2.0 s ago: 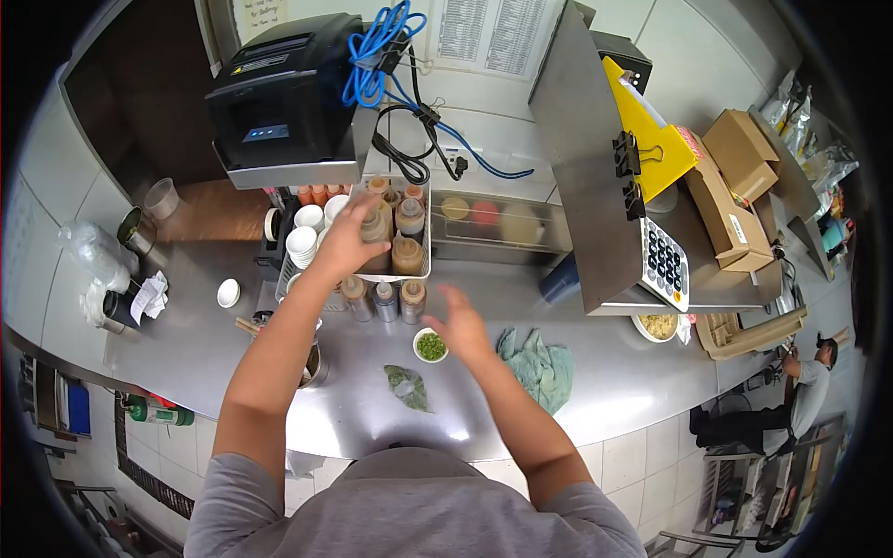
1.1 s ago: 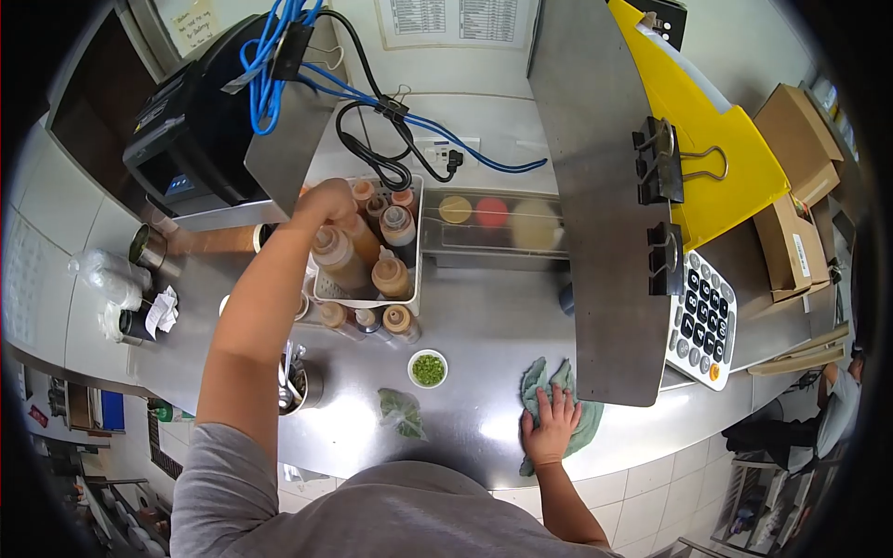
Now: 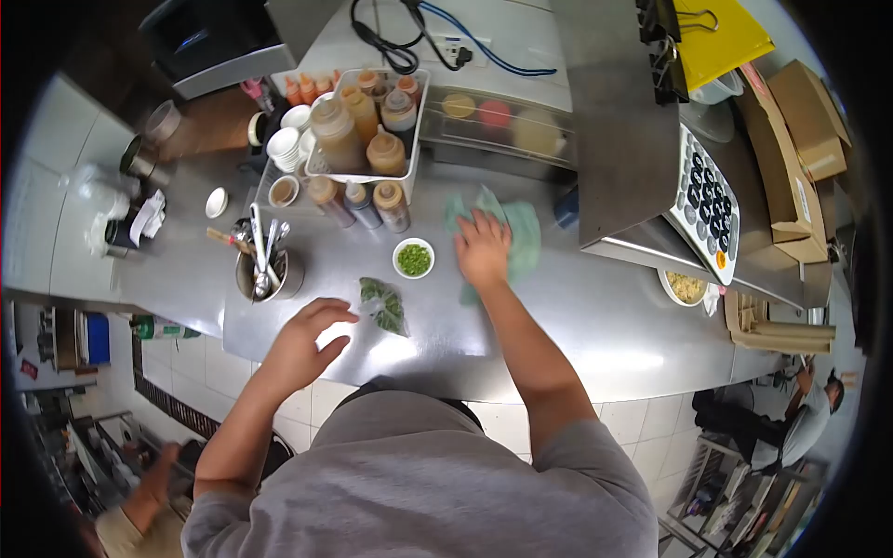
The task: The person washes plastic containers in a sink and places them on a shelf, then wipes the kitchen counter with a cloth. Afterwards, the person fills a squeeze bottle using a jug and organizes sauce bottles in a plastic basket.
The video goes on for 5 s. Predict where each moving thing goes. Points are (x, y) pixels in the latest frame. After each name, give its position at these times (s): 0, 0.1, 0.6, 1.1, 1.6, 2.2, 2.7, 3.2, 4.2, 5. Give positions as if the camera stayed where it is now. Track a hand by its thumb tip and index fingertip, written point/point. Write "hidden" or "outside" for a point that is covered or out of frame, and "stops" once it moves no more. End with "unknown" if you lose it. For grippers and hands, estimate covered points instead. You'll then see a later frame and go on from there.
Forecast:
green cloth: (500, 237) (496, 287) (612, 376) (280, 345) (197, 287) (561, 392) (555, 369) stops
plastic bag of green leaves: (382, 306) (382, 306) (360, 374) (244, 427) (210, 458) (274, 396) (372, 354) (366, 350) (285, 330) (274, 324)
small white bowl of chopped scallions: (413, 258) (413, 258) (413, 258) (413, 258) (413, 258) (413, 258) (413, 258) (413, 258) (325, 257) hidden
dark blue tumbler: (567, 206) (567, 206) (567, 206) (567, 206) (567, 206) (567, 206) (567, 206) (589, 225) (632, 228) (632, 228)
small squeeze bottle with tan cap: (392, 206) (392, 206) (392, 206) (392, 206) (392, 206) (392, 206) (392, 206) (392, 206) (392, 206) (360, 218)
left hand: (345, 342)/(353, 319) (363, 333)/(369, 306) (344, 379)/(343, 364) (227, 436)/(222, 424) (204, 466)/(196, 459) (258, 400)/(253, 387) (383, 370)/(374, 325) (351, 399)/(326, 362) (275, 337)/(274, 323) (317, 276)/(328, 258)
right hand: (459, 237)/(460, 218) (459, 296)/(458, 277) (602, 353)/(624, 346) (274, 374)/(260, 356) (196, 315)/(186, 292) (556, 410)/(571, 395) (571, 335)/(615, 302) (607, 205)/(616, 201) (322, 271)/(324, 229) (367, 241)/(380, 207)

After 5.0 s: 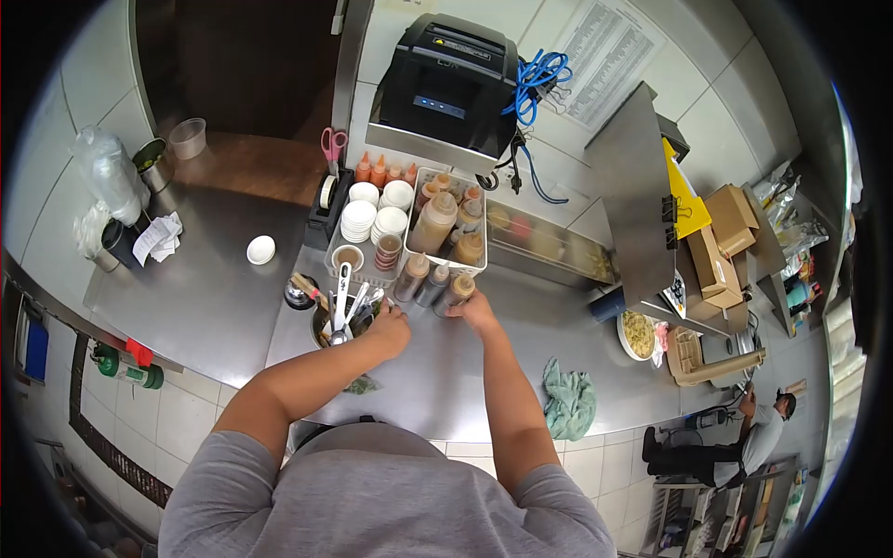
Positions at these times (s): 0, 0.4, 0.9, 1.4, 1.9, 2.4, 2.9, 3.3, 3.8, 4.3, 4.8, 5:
small squeeze bottle of reddish-brown sauce: (410, 278) (412, 275) (405, 287) (399, 299) stops
small squeeze bottle of black sauce: (434, 285) (433, 287) (414, 331) stops
small squeeze bottle with tan cap: (455, 293) (443, 310) (400, 354) stops
white plastic basket of sauce bottles: (449, 223) (449, 223) (449, 223) (451, 236) (462, 262) (501, 331) (525, 351) stops
large squeeze bottle of brown sauce: (434, 223) (434, 223) (434, 223) (434, 223) (434, 223) (434, 223) (434, 223) (579, 372) (577, 370) (570, 366) stops
squeeze bottle of red sauce: hidden hidden hidden hidden (500, 355) (500, 355) (500, 355) (500, 355) (511, 326) (513, 366) (463, 402) (478, 392)
left hand: (393, 339)/(399, 325) (438, 289)/(409, 260) (449, 310)/(438, 264) (434, 347)/(433, 325) (429, 359)/(431, 346) (427, 362)/(434, 347) (435, 358)/(439, 355) (508, 367)/(519, 343) (520, 328)/(513, 301) (531, 390)/(536, 339) (475, 414)/(469, 379) (475, 409)/(469, 381)
right hand: (444, 313)/(450, 288) (440, 332)/(440, 284) (454, 305)/(459, 263) (452, 280)/(458, 273) (476, 310)/(476, 318) (556, 344)/(556, 344) (591, 379)/(609, 357) (579, 379)/(614, 362) (579, 376)/(610, 359) (577, 400)/(615, 359) (469, 420)/(495, 367) (491, 412)/(517, 359)

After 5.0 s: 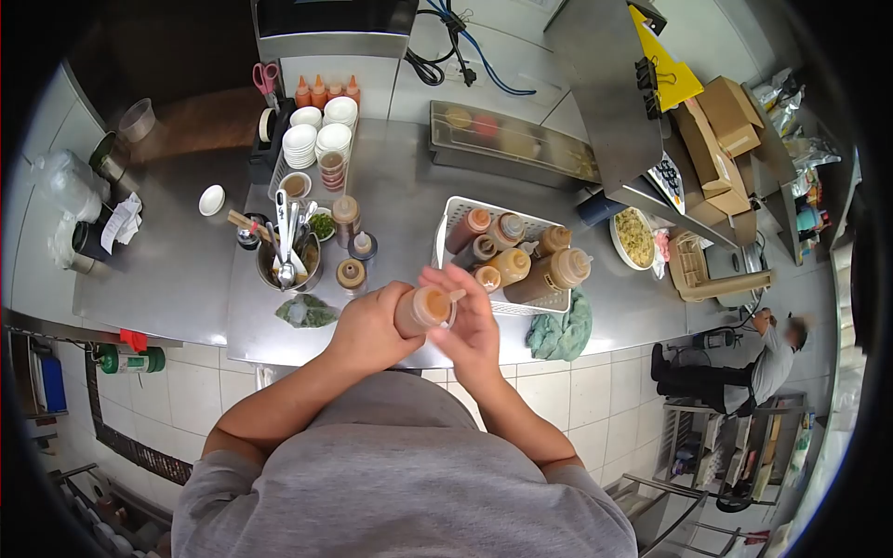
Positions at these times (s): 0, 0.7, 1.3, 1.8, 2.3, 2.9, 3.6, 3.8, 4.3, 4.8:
squeeze bottle of red sauce: (423, 310) (464, 244) (458, 268) (458, 269) (457, 270) (457, 270) hidden hidden hidden hidden
squeeze bottle of yellow-orange sauce: (508, 266) (508, 266) (508, 266) (518, 270) (496, 295) (391, 320) (406, 321) (413, 313) (405, 319) (405, 319)
squeeze bottle nozzle cap: (518, 259) (518, 259) (518, 259) (509, 268) (489, 286) (434, 309) (397, 324) (431, 336) hidden hidden
left hand: (421, 330)/(409, 296) (485, 274)/(471, 223) (469, 284)/(473, 247) (520, 287)/(536, 258) (517, 319)/(500, 242) (417, 328)/(401, 298) (408, 350)/(407, 307) (411, 349)/(407, 303) (334, 486)/(321, 478) outside
right hand: (426, 333)/(457, 263) (499, 288)/(512, 280) (588, 308)/(595, 299) (598, 310)/(602, 303) (567, 312)/(570, 300) (388, 327)/(403, 310) (408, 343)/(389, 322) (419, 344)/(403, 334) (440, 341)/(450, 317) (275, 557)/(271, 554)

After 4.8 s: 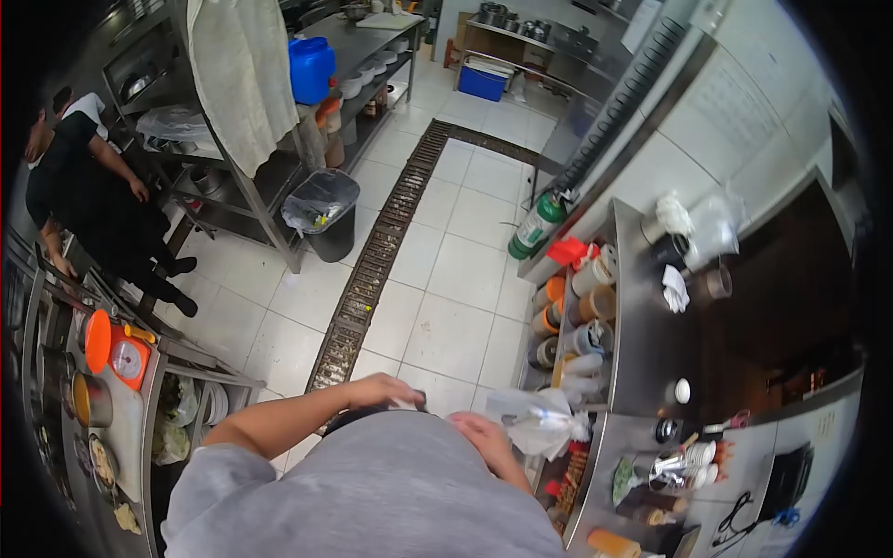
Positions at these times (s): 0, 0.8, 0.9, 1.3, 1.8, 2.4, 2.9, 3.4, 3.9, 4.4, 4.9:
translucent plastic jug: hidden hidden hidden hidden hidden hidden hidden hidden (375, 106) (433, 171) (475, 118)
left hand: (411, 397)/(418, 396) (430, 192)/(437, 191) (436, 176)/(442, 174) (406, 113)/(400, 112) (375, 53)/(374, 43) (362, 61)/(362, 47) (360, 62)/(371, 61) (347, 62)/(347, 61) (361, 61)/(364, 45) (370, 58)/(373, 47) (374, 53)/(379, 43)
right hand: (460, 424)/(457, 414) (453, 189)/(449, 196) (454, 177)/(450, 184) (449, 126)/(447, 133) (432, 119)/(430, 122) (364, 109)/(362, 110) (345, 111)/(343, 113) (345, 106)/(344, 108) (366, 98)/(365, 101) (427, 163)/(431, 167) (474, 112)/(475, 116)

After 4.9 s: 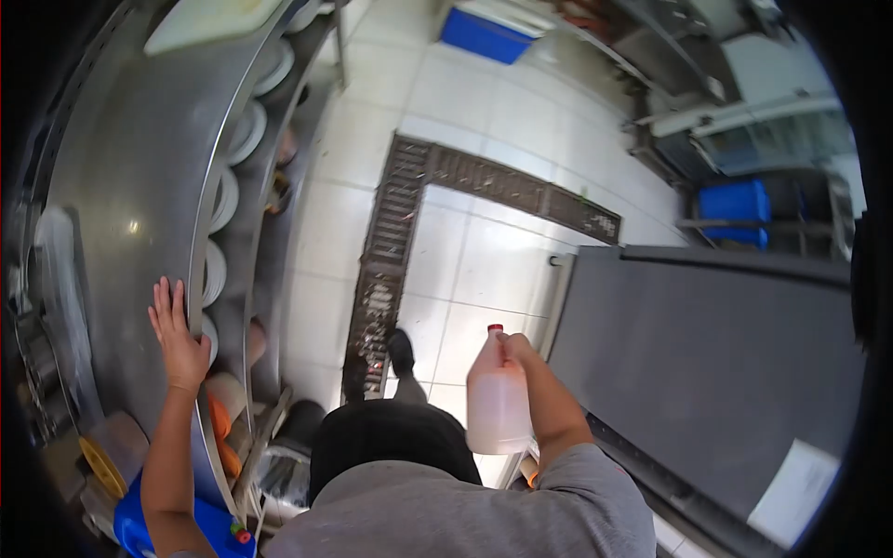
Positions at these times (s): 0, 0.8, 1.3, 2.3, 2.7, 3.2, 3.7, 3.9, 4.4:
translucent plastic jug: (498, 398) outside outside outside outside stops
red jug cap: (495, 329) outside outside hidden hidden hidden outside stops
left hand: (194, 334)/(178, 281) outside outside outside outside outside stops
right hand: (498, 334)/(499, 348) outside outside outside outside outside stops

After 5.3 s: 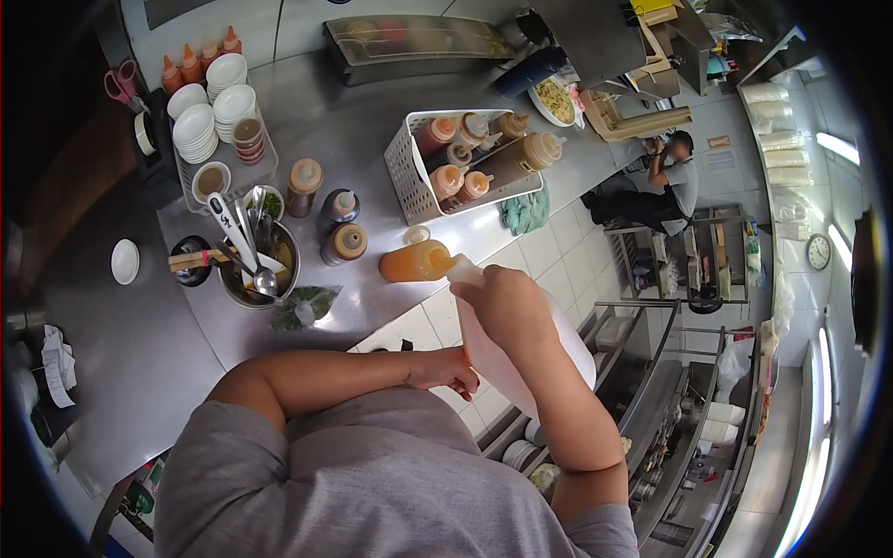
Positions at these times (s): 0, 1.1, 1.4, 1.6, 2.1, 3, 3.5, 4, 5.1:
translucent plastic jug: (522, 345) (518, 342) (505, 343) (522, 370) (561, 472) outside outside outside hidden
red jug cap: (467, 359) hidden hidden hidden hidden outside outside outside hidden
left hand: (478, 389)/(479, 383) (474, 384)/(474, 379) (436, 357)/(454, 335) (452, 343)/(466, 322) (580, 452)/(589, 442) outside outside outside outside
right hand: (458, 288)/(489, 296) (459, 286)/(488, 294) (505, 293)/(518, 300) (522, 350)/(524, 344) (568, 458)/(562, 453) outside outside outside outside

